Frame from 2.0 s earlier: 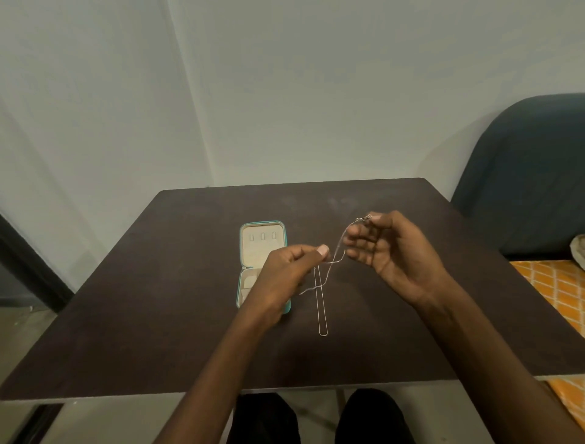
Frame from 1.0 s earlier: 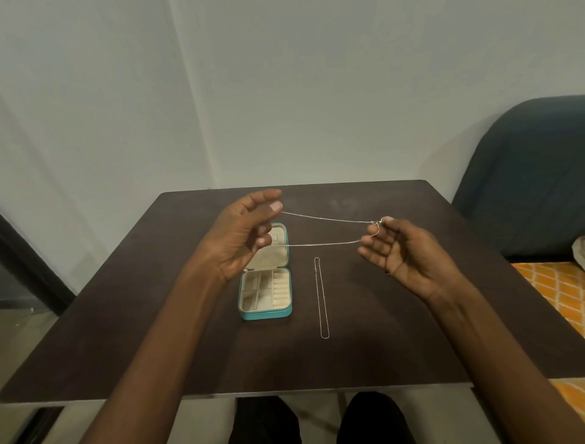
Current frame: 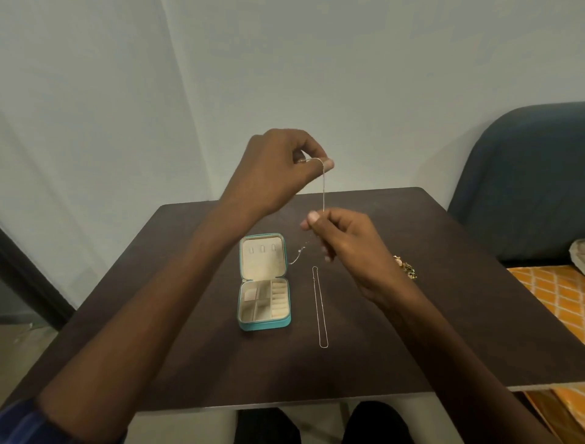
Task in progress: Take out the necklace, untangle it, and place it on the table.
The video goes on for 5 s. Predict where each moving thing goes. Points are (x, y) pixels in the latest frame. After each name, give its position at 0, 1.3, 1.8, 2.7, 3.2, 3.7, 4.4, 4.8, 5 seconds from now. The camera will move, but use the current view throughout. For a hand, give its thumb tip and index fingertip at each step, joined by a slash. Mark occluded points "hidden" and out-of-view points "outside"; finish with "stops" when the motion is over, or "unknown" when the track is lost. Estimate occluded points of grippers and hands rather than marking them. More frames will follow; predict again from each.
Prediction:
thin silver necklace with pendant: (324, 201) (343, 230) (346, 238) (391, 248) (373, 256) (370, 261) (368, 260) (387, 260) (370, 264)
left hand: (331, 158)/(326, 162) (315, 202)/(317, 205) (312, 206)/(315, 207) (368, 229)/(372, 221) (397, 228)/(400, 211) (378, 221)/(383, 207) (371, 229)/(384, 224) (381, 216)/(387, 215) (379, 215)/(386, 220)
right hand: (310, 212)/(300, 225) (396, 266)/(383, 257) (399, 274)/(393, 269) (397, 235)/(386, 239) (410, 216)/(398, 209) (403, 222)/(394, 221) (401, 221)/(392, 211) (400, 224)/(390, 209) (398, 224)/(389, 218)

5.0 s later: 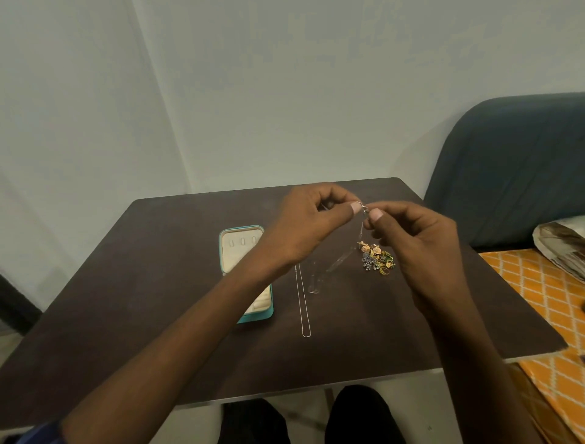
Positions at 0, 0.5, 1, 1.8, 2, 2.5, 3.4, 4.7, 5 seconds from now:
thin silver necklace with pendant: (347, 252) (360, 257) (362, 256) (352, 252) (336, 237) (345, 248) (338, 255) (336, 250) (348, 248)
left hand: (356, 203)/(362, 207) (358, 202)/(365, 202) (365, 218)/(369, 218) (350, 202)/(358, 214) (352, 200)/(354, 208) (352, 182)/(356, 185) (347, 189)/(350, 198) (342, 188)/(344, 194) (346, 192)/(348, 193)
right hand: (374, 211)/(365, 205) (370, 212)/(367, 204) (378, 206)/(369, 193) (371, 209)/(367, 198) (376, 207)/(372, 199) (369, 194)/(364, 184) (369, 181)/(361, 175) (362, 191)/(356, 179) (360, 192)/(356, 183)

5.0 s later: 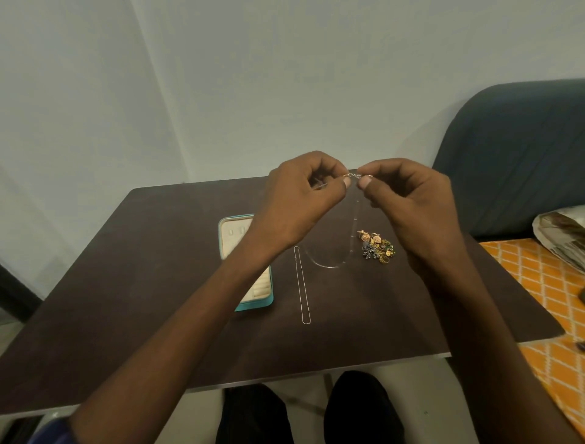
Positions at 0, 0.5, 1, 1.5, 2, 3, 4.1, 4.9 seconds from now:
thin silver necklace with pendant: (349, 233) (357, 234) (347, 239) (342, 206) (339, 205) (358, 229) (364, 173) (334, 188)
left hand: (347, 177)/(350, 178) (353, 166)/(357, 163) (351, 185)/(352, 185) (345, 182)/(347, 182) (345, 178)/(348, 181) (342, 205)/(351, 203) (338, 233)/(338, 209) (320, 249)/(313, 232)
right hand: (362, 177)/(358, 167) (363, 176)/(357, 168) (360, 175)/(355, 168) (361, 183)/(355, 183) (353, 186)/(346, 187) (372, 159)/(357, 159) (385, 100)/(373, 106) (359, 127)/(341, 112)

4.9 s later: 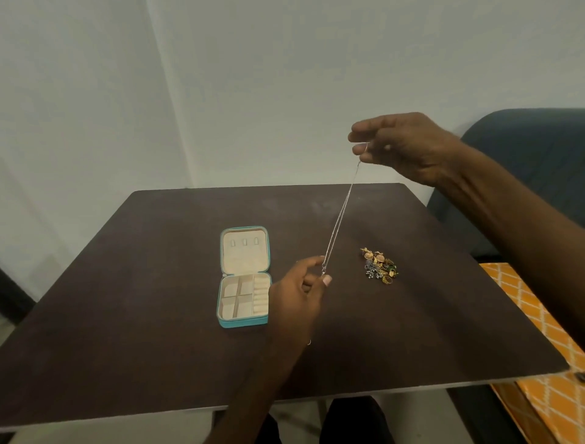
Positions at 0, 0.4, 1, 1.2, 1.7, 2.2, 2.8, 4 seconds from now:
thin silver necklace with pendant: (344, 209) (351, 210) (356, 218) (346, 213) (345, 202) (352, 235) (337, 280) (327, 294)
left hand: (326, 271)/(320, 252) (318, 273)/(317, 254) (321, 277)/(318, 269) (316, 274)/(314, 259) (326, 271)/(322, 254) (342, 283)/(340, 270) (341, 320)/(335, 318) (373, 370)/(352, 353)
right hand: (372, 149)/(355, 134) (375, 146)/(358, 145) (367, 153)/(358, 155) (370, 150)/(355, 142) (362, 158)/(358, 125) (348, 174)/(342, 167) (333, 235)/(334, 228) (317, 249)/(312, 246)

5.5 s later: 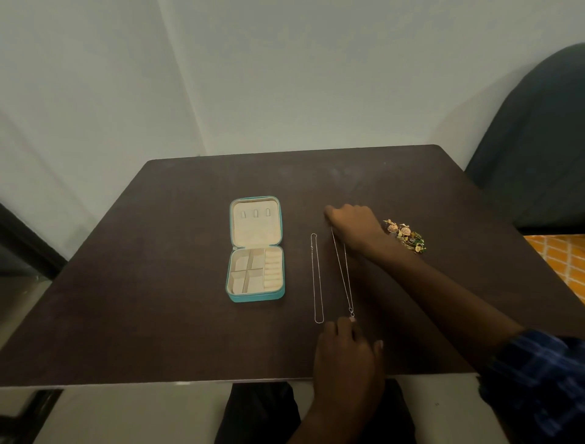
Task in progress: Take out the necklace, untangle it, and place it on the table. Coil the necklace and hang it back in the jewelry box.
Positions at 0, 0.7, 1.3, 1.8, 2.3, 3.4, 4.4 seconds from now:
left hand: (388, 353)/(367, 360) (389, 352)/(368, 358) (388, 354)/(365, 358) (383, 354)/(363, 353) (339, 299)/(335, 274) (344, 322)/(350, 311) (345, 299)/(347, 291)
right hand: (337, 219)/(332, 213) (333, 225)/(331, 226) (333, 226)/(331, 228) (353, 217)/(345, 217) (427, 246)/(422, 245) (352, 325)/(362, 328) (370, 282)/(369, 288)

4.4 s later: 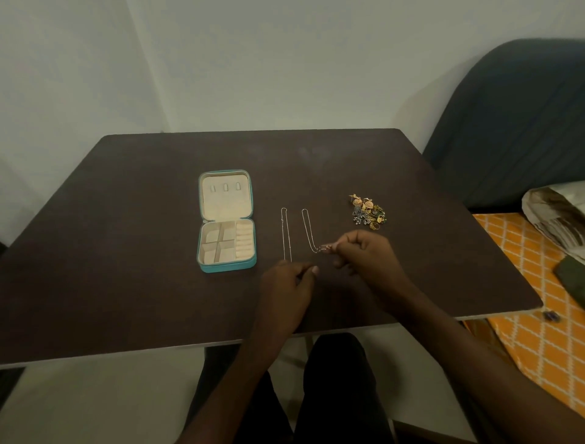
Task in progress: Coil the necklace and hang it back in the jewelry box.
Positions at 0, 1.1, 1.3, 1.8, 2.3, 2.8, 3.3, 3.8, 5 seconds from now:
thin silver necklace with pendant: (311, 236) (332, 230) (333, 230) (314, 213) (277, 159) (264, 179) (263, 174) (287, 171) (275, 154)
left hand: (314, 262)/(315, 256) (334, 231)/(342, 232) (318, 240)/(326, 244) (271, 219)/(274, 231) (251, 83)/(292, 58) (292, 53)/(296, 87) (303, 67)/(302, 104) (302, 81)/(275, 126) (292, 56)/(315, 86)
right hand: (336, 245)/(335, 249) (351, 171)/(349, 183) (365, 159)/(361, 164) (371, 155)/(377, 155) (311, 227)/(303, 225) (275, 252)/(260, 251) (309, 118)/(276, 127) (328, 103)/(306, 120) (296, 156)/(285, 144)

